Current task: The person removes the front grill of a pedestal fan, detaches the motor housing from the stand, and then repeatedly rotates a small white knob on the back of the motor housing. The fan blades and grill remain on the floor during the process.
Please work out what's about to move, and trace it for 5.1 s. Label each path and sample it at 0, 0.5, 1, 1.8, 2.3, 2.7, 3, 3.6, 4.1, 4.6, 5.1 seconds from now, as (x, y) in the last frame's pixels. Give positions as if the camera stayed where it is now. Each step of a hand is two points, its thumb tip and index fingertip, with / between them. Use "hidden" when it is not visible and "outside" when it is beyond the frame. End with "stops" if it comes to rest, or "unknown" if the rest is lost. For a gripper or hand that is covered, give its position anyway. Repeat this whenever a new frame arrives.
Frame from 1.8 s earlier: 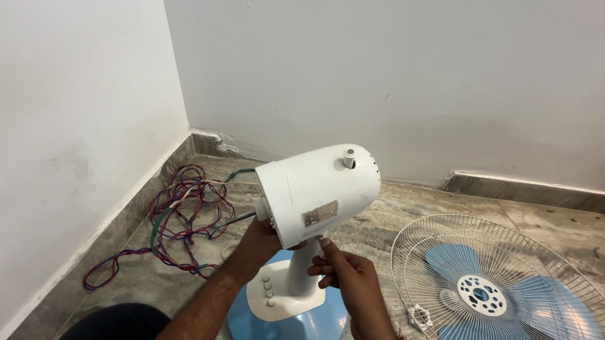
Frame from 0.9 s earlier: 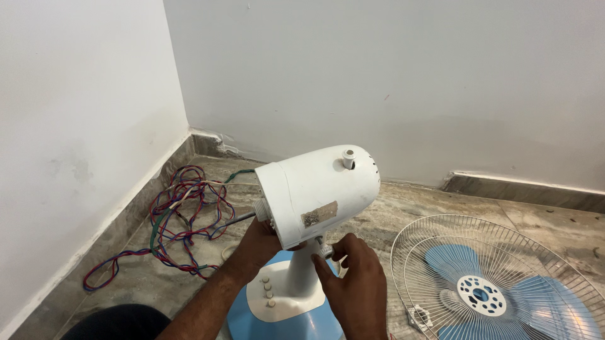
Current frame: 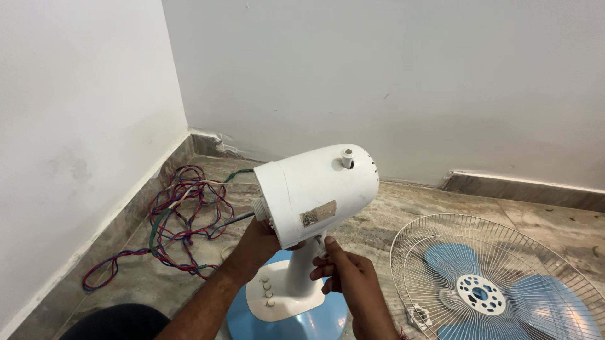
right hand: (331, 237)/(317, 268) (319, 245)/(324, 268) (318, 259)/(339, 255) (329, 237)/(318, 266) (316, 249)/(329, 268) (315, 259)/(338, 254) (322, 259)/(335, 253) (329, 237)/(319, 261) (318, 244)/(325, 267) (316, 259)/(338, 252) (316, 242)/(329, 255)

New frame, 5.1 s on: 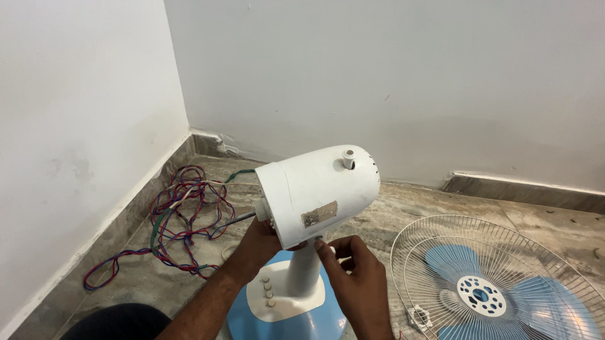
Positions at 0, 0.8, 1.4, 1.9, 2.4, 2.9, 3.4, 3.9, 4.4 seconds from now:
right hand: (317, 243)/(330, 256) (328, 245)/(328, 252) (317, 262)/(328, 250) (327, 240)/(323, 256) (319, 247)/(319, 268) (313, 261)/(337, 260) (313, 256)/(336, 250) (334, 238)/(319, 268) (323, 243)/(323, 267)

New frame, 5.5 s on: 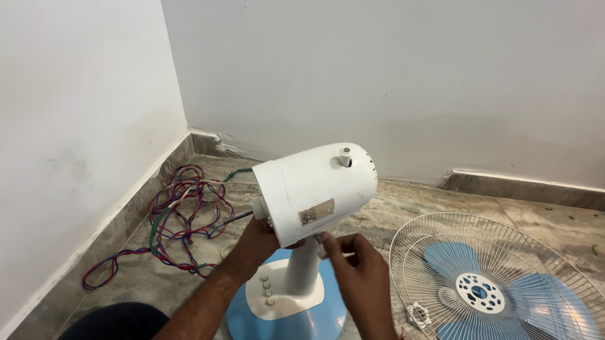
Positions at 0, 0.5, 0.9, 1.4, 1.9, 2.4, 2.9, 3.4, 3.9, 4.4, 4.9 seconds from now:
right hand: (322, 237)/(331, 254) (328, 238)/(314, 264) (312, 249)/(325, 264) (311, 256)/(329, 247) (316, 241)/(317, 254) (324, 240)/(313, 266) (310, 253)/(328, 253) (316, 259)/(328, 247) (321, 259)/(327, 246) (320, 240)/(315, 256) (321, 242)/(315, 255)

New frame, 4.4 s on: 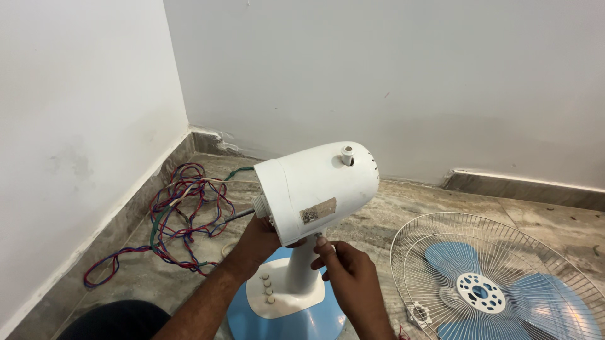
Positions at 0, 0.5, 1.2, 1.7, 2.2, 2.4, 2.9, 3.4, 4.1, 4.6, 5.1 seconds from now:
right hand: (322, 241)/(316, 257) (322, 243)/(317, 256) (313, 258)/(327, 244) (318, 260)/(328, 243) (310, 252)/(327, 244) (320, 238)/(320, 254) (321, 241)/(319, 262) (314, 257)/(336, 260) (322, 240)/(323, 267) (331, 247)/(320, 262) (321, 250)/(328, 269)

